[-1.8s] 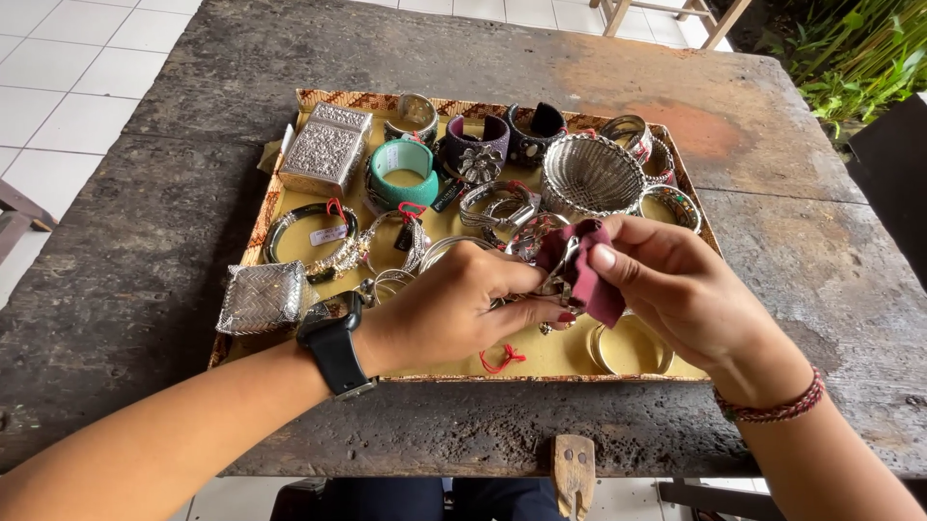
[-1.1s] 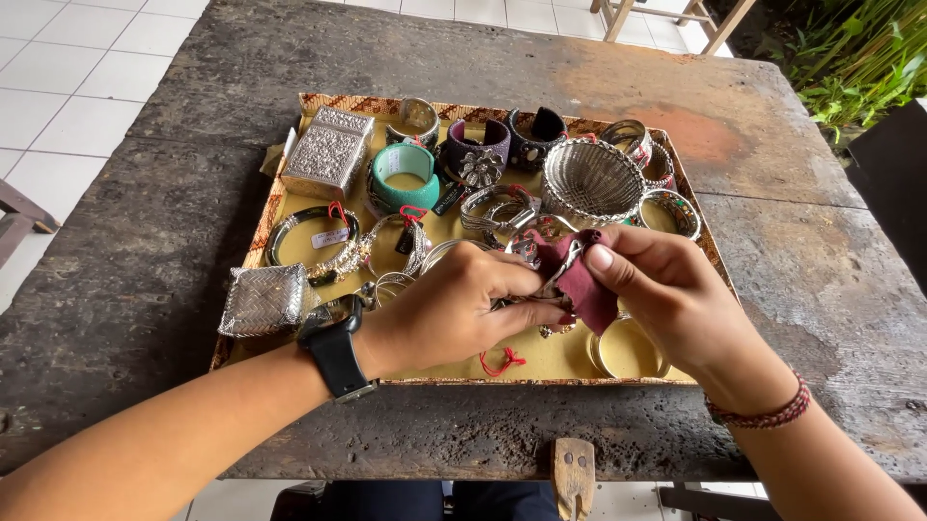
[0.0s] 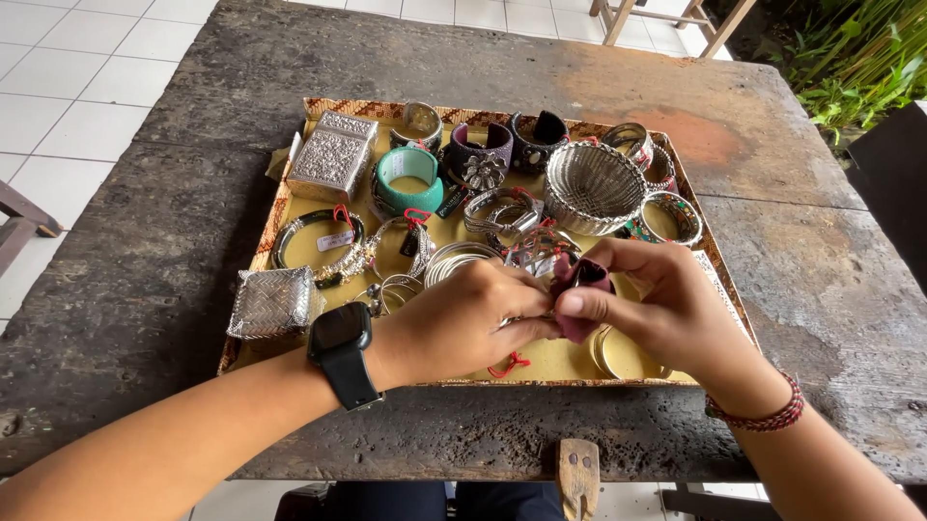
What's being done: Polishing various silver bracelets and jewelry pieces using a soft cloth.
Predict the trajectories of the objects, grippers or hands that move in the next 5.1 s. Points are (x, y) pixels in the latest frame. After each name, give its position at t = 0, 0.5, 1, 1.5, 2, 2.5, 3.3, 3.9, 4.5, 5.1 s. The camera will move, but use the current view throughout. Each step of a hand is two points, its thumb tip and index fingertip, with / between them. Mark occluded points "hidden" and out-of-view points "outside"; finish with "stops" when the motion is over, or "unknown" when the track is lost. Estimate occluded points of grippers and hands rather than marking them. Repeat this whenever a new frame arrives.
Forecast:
silver lattice cuff bracelet: (549, 262) (569, 259) (551, 232) (533, 238) (521, 253) (522, 255) (540, 260) (538, 253) (545, 255) (549, 266)
maroon polishing cloth: (579, 295) (610, 254) (621, 242) (567, 224) (531, 230) (531, 232) (579, 243) (585, 246) (596, 251) (583, 239)
left hand: (562, 338)/(572, 330) (561, 313)/(559, 308) (556, 278)/(571, 271) (550, 283)/(571, 265) (542, 273)/(526, 286) (551, 285)/(522, 307) (549, 309)/(503, 322) (544, 302)/(493, 318) (543, 309)/(503, 326) (551, 310)/(526, 322)
right hand: (565, 303)/(576, 313) (624, 215)/(620, 266) (644, 234)/(641, 235) (572, 258)/(563, 242) (550, 272)/(541, 247) (566, 288)/(539, 255) (587, 255)/(588, 251) (591, 269)/(596, 247) (598, 272)/(601, 264) (589, 275)/(591, 250)

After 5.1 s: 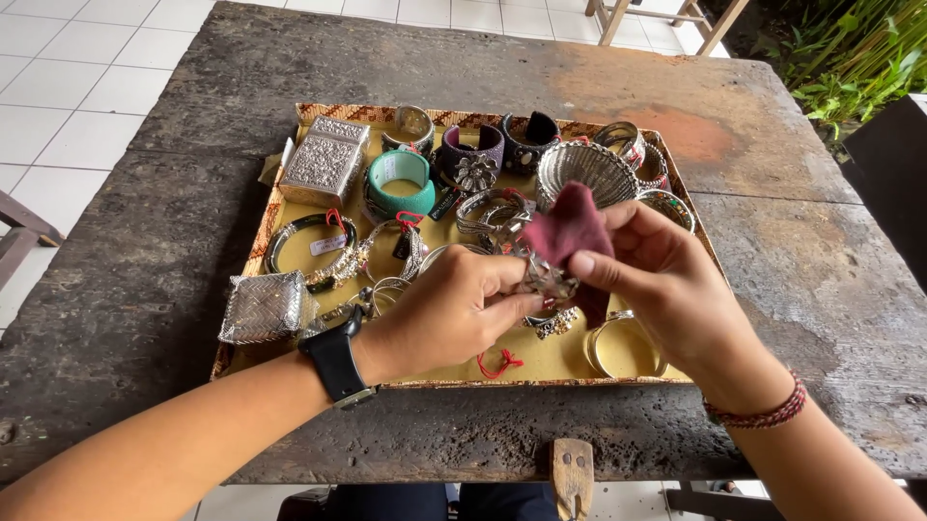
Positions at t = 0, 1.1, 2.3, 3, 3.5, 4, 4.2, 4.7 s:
silver lattice cuff bracelet: (540, 266) (510, 232) (516, 232) (532, 237) (539, 239) (543, 245) stops
maroon polishing cloth: (574, 239) (589, 240) (581, 237) (626, 232) (583, 262) stops
left hand: (543, 310)/(518, 323) (509, 222)/(537, 224) (520, 242)/(523, 220) (540, 284)/(550, 262) (544, 292)/(508, 305) (533, 310)/(527, 316) (531, 302)/(546, 306) (535, 303)/(527, 313)
right hand: (579, 274)/(582, 249) (623, 203)/(588, 231) (623, 261)/(559, 210) (643, 192)/(603, 195) (614, 259)/(572, 236) (556, 281)/(561, 295) (575, 262)/(553, 287) (576, 252)/(570, 279)

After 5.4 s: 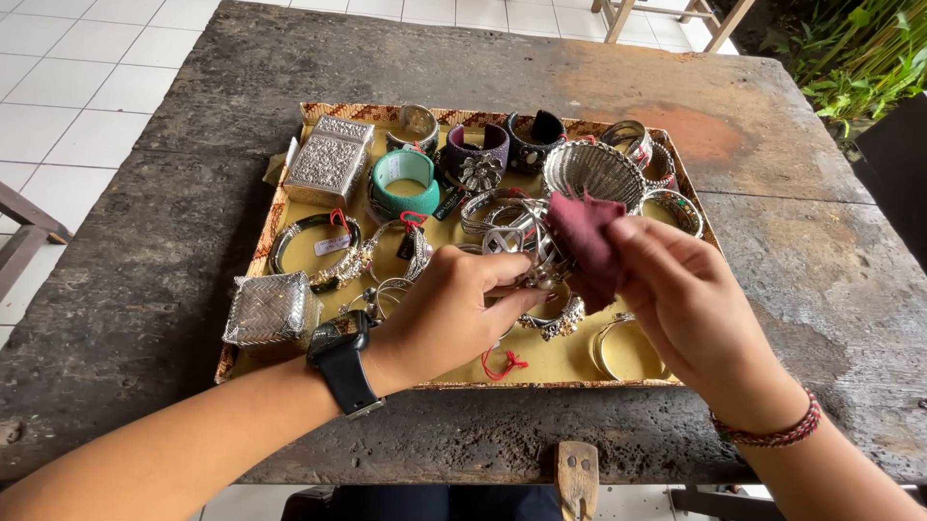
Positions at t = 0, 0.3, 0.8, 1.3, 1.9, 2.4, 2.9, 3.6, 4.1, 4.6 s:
silver lattice cuff bracelet: (529, 245) (532, 238) (544, 254) (537, 240) (541, 247) (534, 250) (536, 252) (553, 257) (554, 260) (538, 266)
maroon polishing cloth: (588, 245) (584, 257) (615, 237) (558, 284) (574, 274) (573, 267) (577, 269) (569, 313) (558, 313) (564, 296)
left hand: (547, 302)/(529, 303) (543, 298)/(522, 303) (547, 311)/(563, 285) (533, 305)/(508, 323) (551, 314)/(539, 322) (553, 320)/(552, 313) (558, 323)/(517, 325) (536, 324)/(525, 335) (524, 330)/(552, 336) (535, 330)/(508, 343)
right hand: (620, 237)/(594, 245) (608, 247)/(602, 236) (654, 273)/(640, 280) (587, 273)/(610, 243) (593, 251)/(569, 263) (595, 253)/(580, 273) (601, 244)/(588, 275) (570, 290)/(598, 292) (571, 294)/(586, 295) (578, 276)/(563, 275)

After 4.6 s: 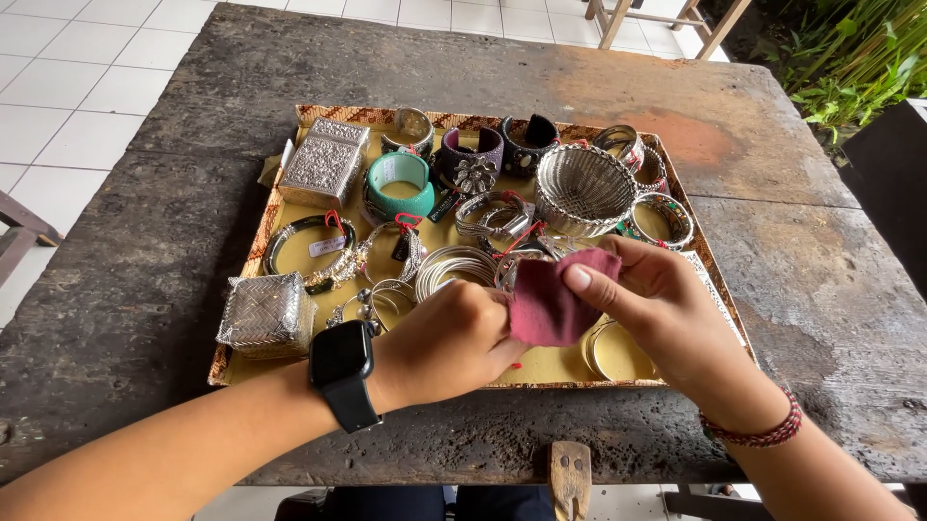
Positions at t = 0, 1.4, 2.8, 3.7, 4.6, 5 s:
silver lattice cuff bracelet: (532, 268) (528, 270) (534, 272) (535, 266) (546, 268) (561, 299)
maroon polishing cloth: (558, 298) (542, 314) (582, 260) (571, 285) (578, 299) (601, 279)
left hand: (529, 332)/(503, 344) (512, 344)/(496, 352) (562, 339)/(562, 320) (553, 333)/(541, 326) (539, 334)/(526, 344) (539, 343)/(569, 334)
right hand: (572, 278)/(556, 277) (543, 298)/(549, 297) (606, 277)/(580, 272) (585, 305)/(568, 278) (577, 315)/(576, 292) (610, 269)/(595, 283)

